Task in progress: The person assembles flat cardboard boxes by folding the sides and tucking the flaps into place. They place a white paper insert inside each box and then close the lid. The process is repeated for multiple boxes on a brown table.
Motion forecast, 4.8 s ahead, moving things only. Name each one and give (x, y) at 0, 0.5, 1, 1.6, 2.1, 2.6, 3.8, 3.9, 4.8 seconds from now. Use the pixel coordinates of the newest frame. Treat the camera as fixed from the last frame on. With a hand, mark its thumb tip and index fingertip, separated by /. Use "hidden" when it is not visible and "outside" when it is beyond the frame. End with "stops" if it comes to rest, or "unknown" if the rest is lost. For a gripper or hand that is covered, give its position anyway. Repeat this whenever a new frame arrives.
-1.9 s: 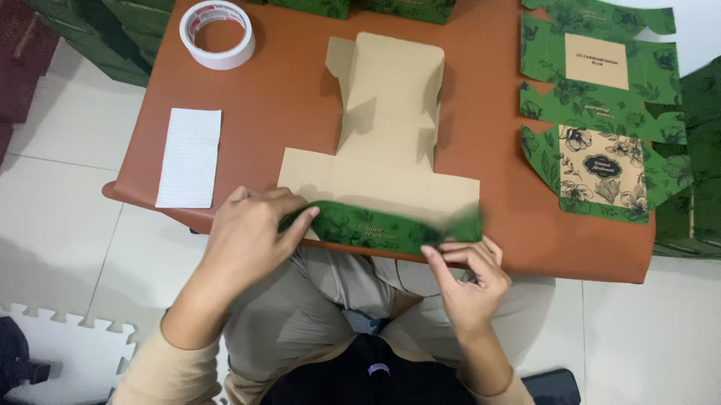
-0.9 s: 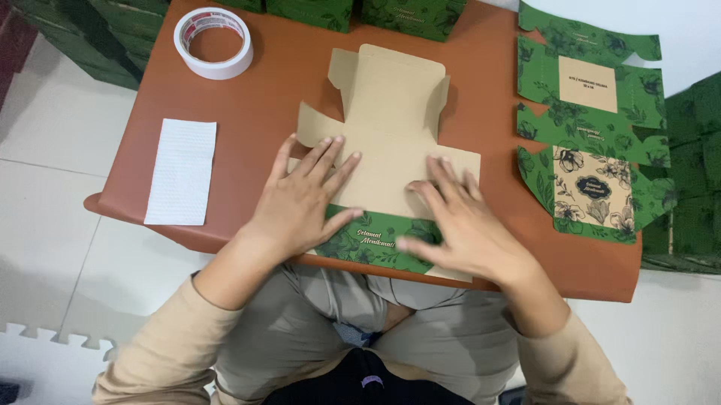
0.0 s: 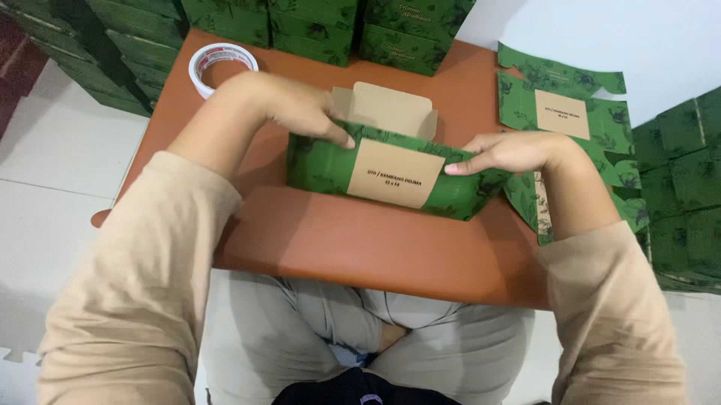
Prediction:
green floral cardboard box: (392, 163) (391, 148) (386, 144) (382, 150) (383, 150) (381, 148) (413, 163) (412, 199) (393, 194)
left hand: (351, 147)/(342, 142) (349, 127)/(344, 110) (358, 152)/(342, 100) (349, 152)/(339, 125) (357, 158)/(345, 121) (345, 138)/(361, 134) (341, 158)/(339, 140) (322, 192)/(351, 183) (350, 176)/(339, 146)
right hand: (448, 169)/(453, 179) (435, 152)/(443, 120) (435, 150)/(456, 101) (441, 154)/(441, 137) (445, 167)/(451, 131) (354, 233)/(351, 179) (474, 167)/(483, 167) (478, 222)/(479, 229) (440, 194)/(470, 148)

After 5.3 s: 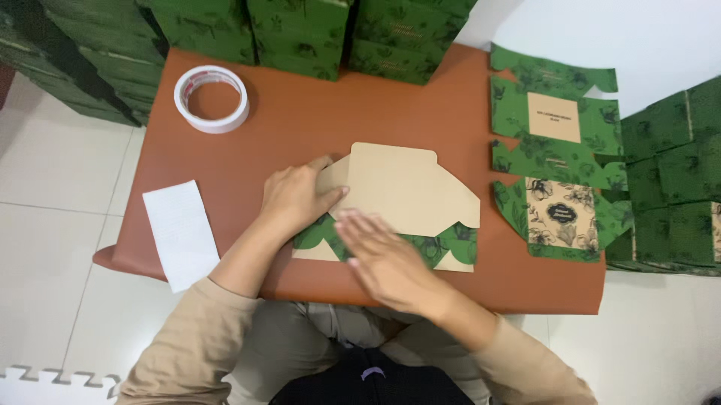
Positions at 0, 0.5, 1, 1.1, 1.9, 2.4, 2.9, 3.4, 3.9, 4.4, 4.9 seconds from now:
green floral cardboard box: (389, 207) (386, 211) (383, 217) (381, 215) (386, 215) (398, 185) (379, 196) (382, 208) (384, 215) (386, 202) (377, 197)
left hand: (342, 195)/(332, 170) (341, 189)/(336, 160) (365, 166)/(363, 168) (364, 172)/(363, 169) (369, 168)/(365, 150) (363, 87)/(353, 87) (274, 122)/(277, 80) (328, 295)/(353, 249) (354, 276)/(357, 276) (397, 256)/(395, 252) (395, 255)/(399, 259)
right hand: (350, 261)/(337, 229) (415, 175)/(410, 151) (419, 193)/(409, 180) (415, 202)/(404, 181) (485, 194)/(484, 159) (419, 268)/(430, 207) (470, 245)/(454, 228) (436, 272)/(419, 275) (447, 272)/(444, 277) (427, 298)/(421, 296) (425, 266)/(433, 267)

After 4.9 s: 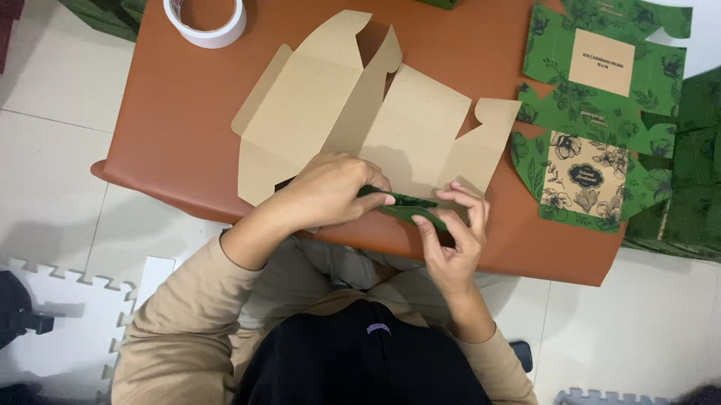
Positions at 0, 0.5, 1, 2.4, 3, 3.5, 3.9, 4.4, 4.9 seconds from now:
green floral cardboard box: (372, 133) (369, 129) (368, 130) (368, 123) (363, 129) (354, 132) (351, 133) (341, 126) (348, 123)
left hand: (383, 197)/(388, 202) (385, 203)/(394, 214) (386, 203)/(385, 220) (376, 220)/(372, 220) (369, 230)/(376, 222) (338, 231)/(337, 236) (337, 200)/(333, 203) (309, 218)/(314, 225) (319, 216)/(315, 216)
right hand: (416, 213)/(424, 216) (408, 213)/(414, 214) (406, 217)/(416, 217) (471, 190)/(452, 156) (381, 283)/(390, 243) (411, 202)/(389, 196) (371, 217)/(367, 214) (372, 203)/(370, 205) (354, 202)/(359, 199)

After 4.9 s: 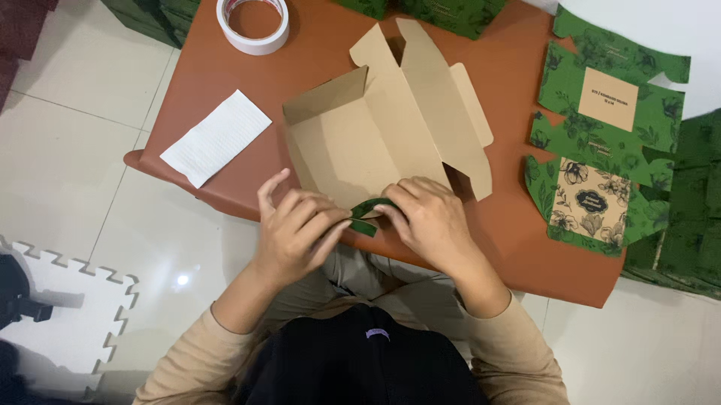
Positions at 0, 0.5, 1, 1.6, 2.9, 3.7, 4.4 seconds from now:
green floral cardboard box: (383, 133) (392, 136) (392, 134) (391, 134) (397, 139) stops
left hand: (349, 217)/(346, 217) (339, 206)/(339, 204) (343, 198)/(344, 204) (333, 190)/(336, 205) (355, 199)/(341, 196) (367, 197)/(357, 198) (374, 206)/(374, 209)
right hand: (380, 207)/(385, 204) (367, 203)/(375, 203) (370, 204)/(379, 207) (373, 199)/(371, 205) (464, 218)/(428, 201) (406, 195)/(403, 198) (395, 202)/(389, 206)

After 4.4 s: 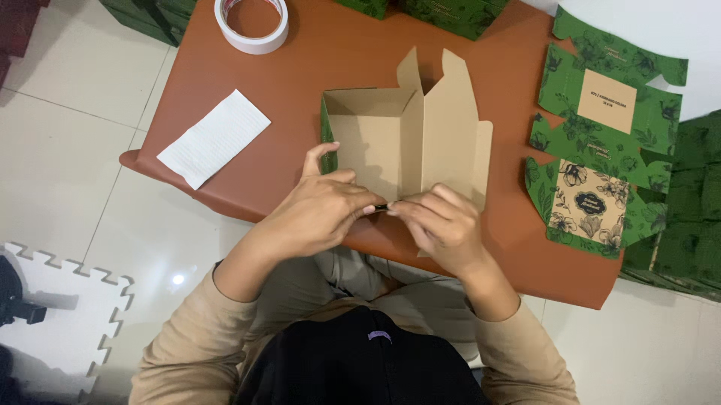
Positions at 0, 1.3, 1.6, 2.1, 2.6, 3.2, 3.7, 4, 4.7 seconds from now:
green floral cardboard box: (403, 141) (400, 156) (403, 150) (396, 150) (400, 148) (396, 148) (393, 148) (394, 151) (428, 147)
left hand: (376, 209)/(376, 211) (360, 232)/(364, 238) (385, 213)/(373, 215) (381, 209)/(374, 214) (389, 210)/(377, 215) (391, 212)/(380, 212) (390, 211)/(382, 217) (399, 213)/(391, 220) (383, 158)/(373, 159)
right hand: (397, 204)/(391, 208) (408, 233)/(414, 232) (408, 230)/(414, 231) (405, 231)/(414, 234) (407, 228)/(417, 234) (408, 229)/(413, 235) (403, 229)/(413, 232) (398, 231)/(413, 234) (540, 120)/(564, 100)

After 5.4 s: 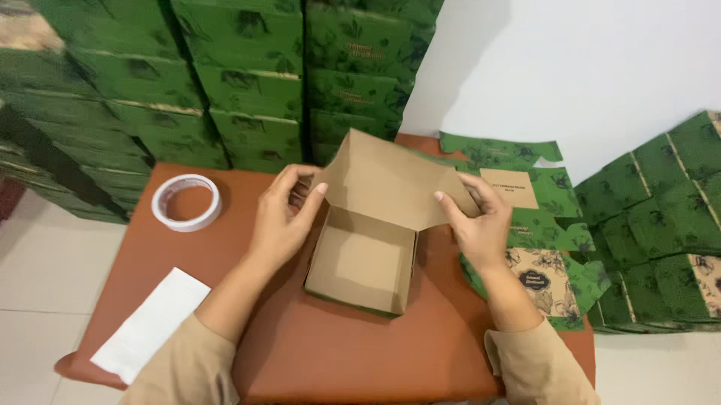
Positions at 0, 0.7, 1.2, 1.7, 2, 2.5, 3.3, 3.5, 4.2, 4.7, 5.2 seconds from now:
green floral cardboard box: (372, 225) (379, 248) (365, 217) (373, 219) (374, 208) (364, 210) (381, 208) (388, 214) (375, 226) (377, 236) (391, 250)
white paper insert: (150, 324) (150, 324) (150, 324) (140, 340) (288, 270) (367, 252) (394, 250) (394, 250) (394, 250) (394, 250) hidden
left hand: (325, 190)/(320, 175) (345, 224)/(332, 178) (316, 204)/(307, 153) (324, 212)/(322, 165) (318, 194)/(313, 162) (308, 196)/(308, 161) (313, 203)/(322, 171) (328, 211)/(333, 177) (324, 206)/(317, 167) (341, 240)/(333, 182) (345, 280)/(361, 219)
right hand: (440, 194)/(459, 174) (447, 206)/(446, 201) (224, 312)/(206, 299) (159, 308)/(155, 296) (334, 247)/(339, 213) (379, 242)/(372, 216) (475, 180)/(475, 154) (485, 181)/(452, 168) (444, 214)/(438, 199) (420, 238)/(431, 206) (429, 276)/(423, 227)

